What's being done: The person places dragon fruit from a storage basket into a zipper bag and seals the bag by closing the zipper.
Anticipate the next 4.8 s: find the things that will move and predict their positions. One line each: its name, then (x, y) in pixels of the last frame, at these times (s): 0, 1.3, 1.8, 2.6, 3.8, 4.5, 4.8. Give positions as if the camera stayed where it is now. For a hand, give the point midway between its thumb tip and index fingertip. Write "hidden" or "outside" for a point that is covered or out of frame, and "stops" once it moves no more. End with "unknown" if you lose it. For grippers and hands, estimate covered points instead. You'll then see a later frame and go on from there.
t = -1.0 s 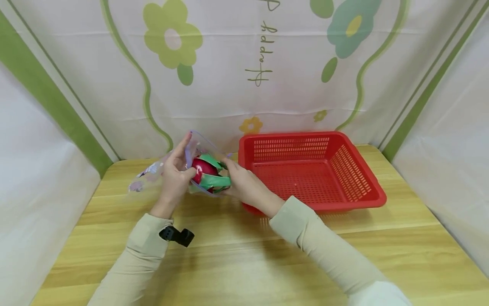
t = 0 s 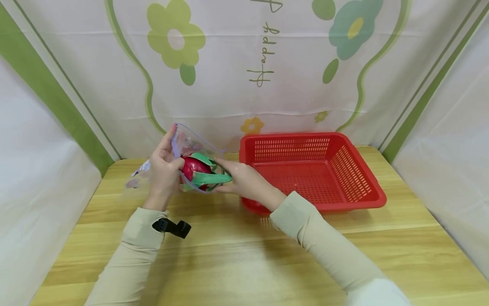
clear printed zipper bag with purple seal: (183, 162) (193, 169) (188, 163) (193, 171) (200, 171) (192, 170) (192, 166)
red dragon fruit with green leaves: (202, 171) (208, 172) (203, 164) (184, 163) (186, 168) (180, 172) (178, 167)
red dragon fruit with green leaves: hidden hidden hidden (208, 184) (218, 191) (216, 187) (214, 181)
left hand: (178, 143) (199, 152) (183, 140) (147, 131) (156, 146) (139, 138) (136, 137)
right hand: (210, 176) (209, 170) (208, 160) (238, 155) (241, 138) (238, 133) (238, 129)

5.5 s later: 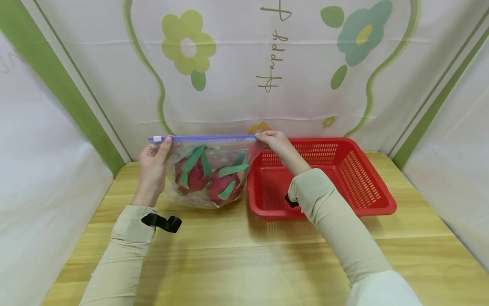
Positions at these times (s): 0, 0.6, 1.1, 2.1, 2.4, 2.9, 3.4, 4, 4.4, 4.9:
red dragon fruit with green leaves: (193, 171) (192, 173) (192, 173) (191, 176) (192, 177) (191, 177) (190, 179) stops
left hand: (169, 138) (172, 137) (175, 138) (176, 139) (177, 142) (173, 138) (179, 136) (178, 135) (174, 134) (171, 134)
right hand: (255, 137) (222, 118) (186, 134) (181, 146) (180, 146) (187, 148) (193, 147) (192, 145) (198, 146) (202, 146)

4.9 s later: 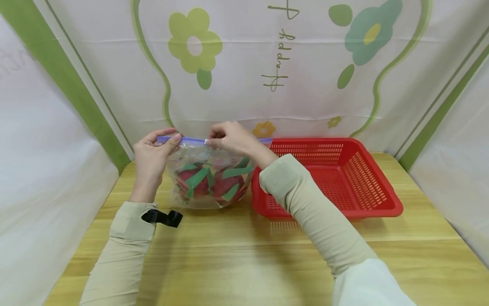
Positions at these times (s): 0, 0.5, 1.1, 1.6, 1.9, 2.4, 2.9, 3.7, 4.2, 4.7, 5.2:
left hand: (176, 132) (178, 132) (201, 143) (198, 143) (195, 142) (200, 140) (208, 146) (204, 145) (201, 144) stops
right hand: (207, 144) (206, 142) (206, 145) (207, 145) (212, 145) (217, 146) (214, 148) (224, 147) (229, 145) (236, 144) (243, 144)

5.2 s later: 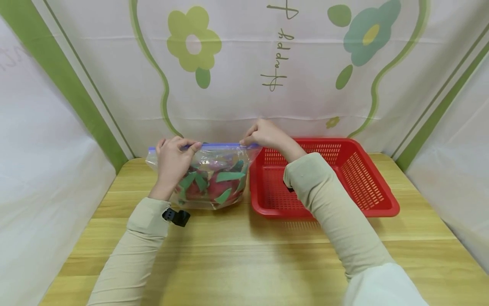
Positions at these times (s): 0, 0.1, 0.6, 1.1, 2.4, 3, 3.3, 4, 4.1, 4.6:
clear printed zipper bag with purple seal: (206, 175) (206, 175) (207, 175) (207, 174) (201, 187) (197, 189) (196, 188) (196, 189) stops
red dragon fruit with green leaves: (193, 184) (192, 183) (193, 183) (193, 183) (186, 189) (182, 193) (181, 192) (180, 190) (180, 191) (179, 186)
red dragon fruit with green leaves: (225, 185) (225, 185) (224, 185) (224, 184) (217, 191) (212, 193) (210, 193) (211, 191) (211, 190) (211, 186)
left hand: (198, 145) (198, 145) (197, 145) (196, 145) (169, 160) (172, 167) (173, 167) (169, 174) (169, 176) (171, 178)
right hand: (242, 143) (243, 143) (250, 142) (251, 143) (225, 174) (222, 172) (219, 173) (221, 170) (222, 172) (214, 177)

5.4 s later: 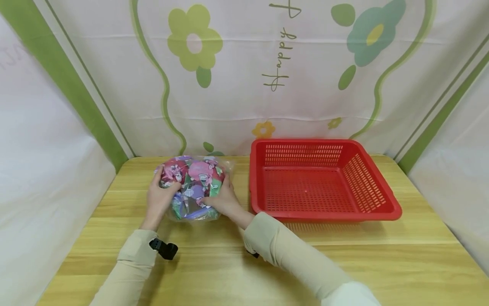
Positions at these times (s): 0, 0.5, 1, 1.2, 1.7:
clear printed zipper bag with purple seal: (193, 188) (182, 184) stops
red dragon fruit with green leaves: (175, 175) (161, 173) stops
red dragon fruit with green leaves: (208, 178) (197, 175) stops
left hand: (166, 175) (152, 176) stops
right hand: (213, 185) (201, 181) (203, 180) (203, 180) (201, 175)

